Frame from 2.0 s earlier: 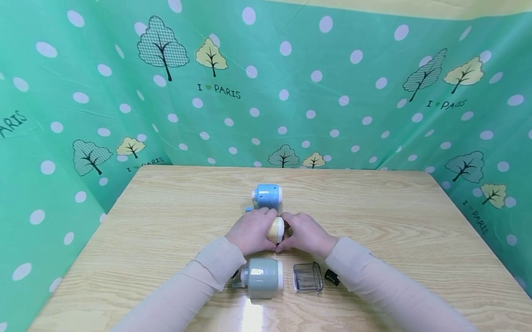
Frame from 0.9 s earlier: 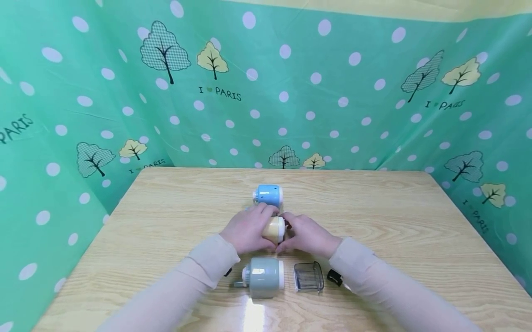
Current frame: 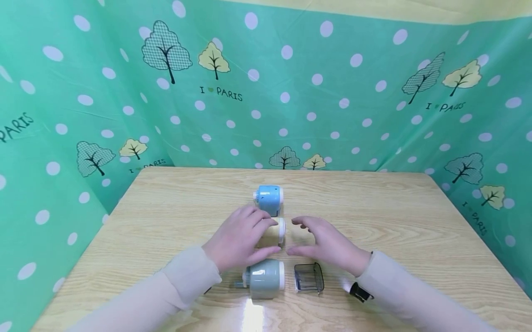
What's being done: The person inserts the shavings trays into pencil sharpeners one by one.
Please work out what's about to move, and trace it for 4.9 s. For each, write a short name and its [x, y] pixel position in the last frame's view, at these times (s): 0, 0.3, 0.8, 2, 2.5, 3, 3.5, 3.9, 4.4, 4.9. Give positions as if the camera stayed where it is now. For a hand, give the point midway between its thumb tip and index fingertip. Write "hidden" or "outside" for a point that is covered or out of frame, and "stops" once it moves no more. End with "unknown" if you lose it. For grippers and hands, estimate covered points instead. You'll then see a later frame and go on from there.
clear gray shavings tray: [308, 278] [308, 278] [308, 278] [309, 277] [309, 277] [309, 277] [307, 277] [302, 278] [295, 279] [294, 278]
left hand: [274, 238] [278, 253] [276, 265] [269, 278] [268, 283] stops
right hand: [286, 237] [292, 247] [304, 264] [310, 282] [310, 283] [310, 283] [307, 283] [303, 285] [294, 286] [294, 286]

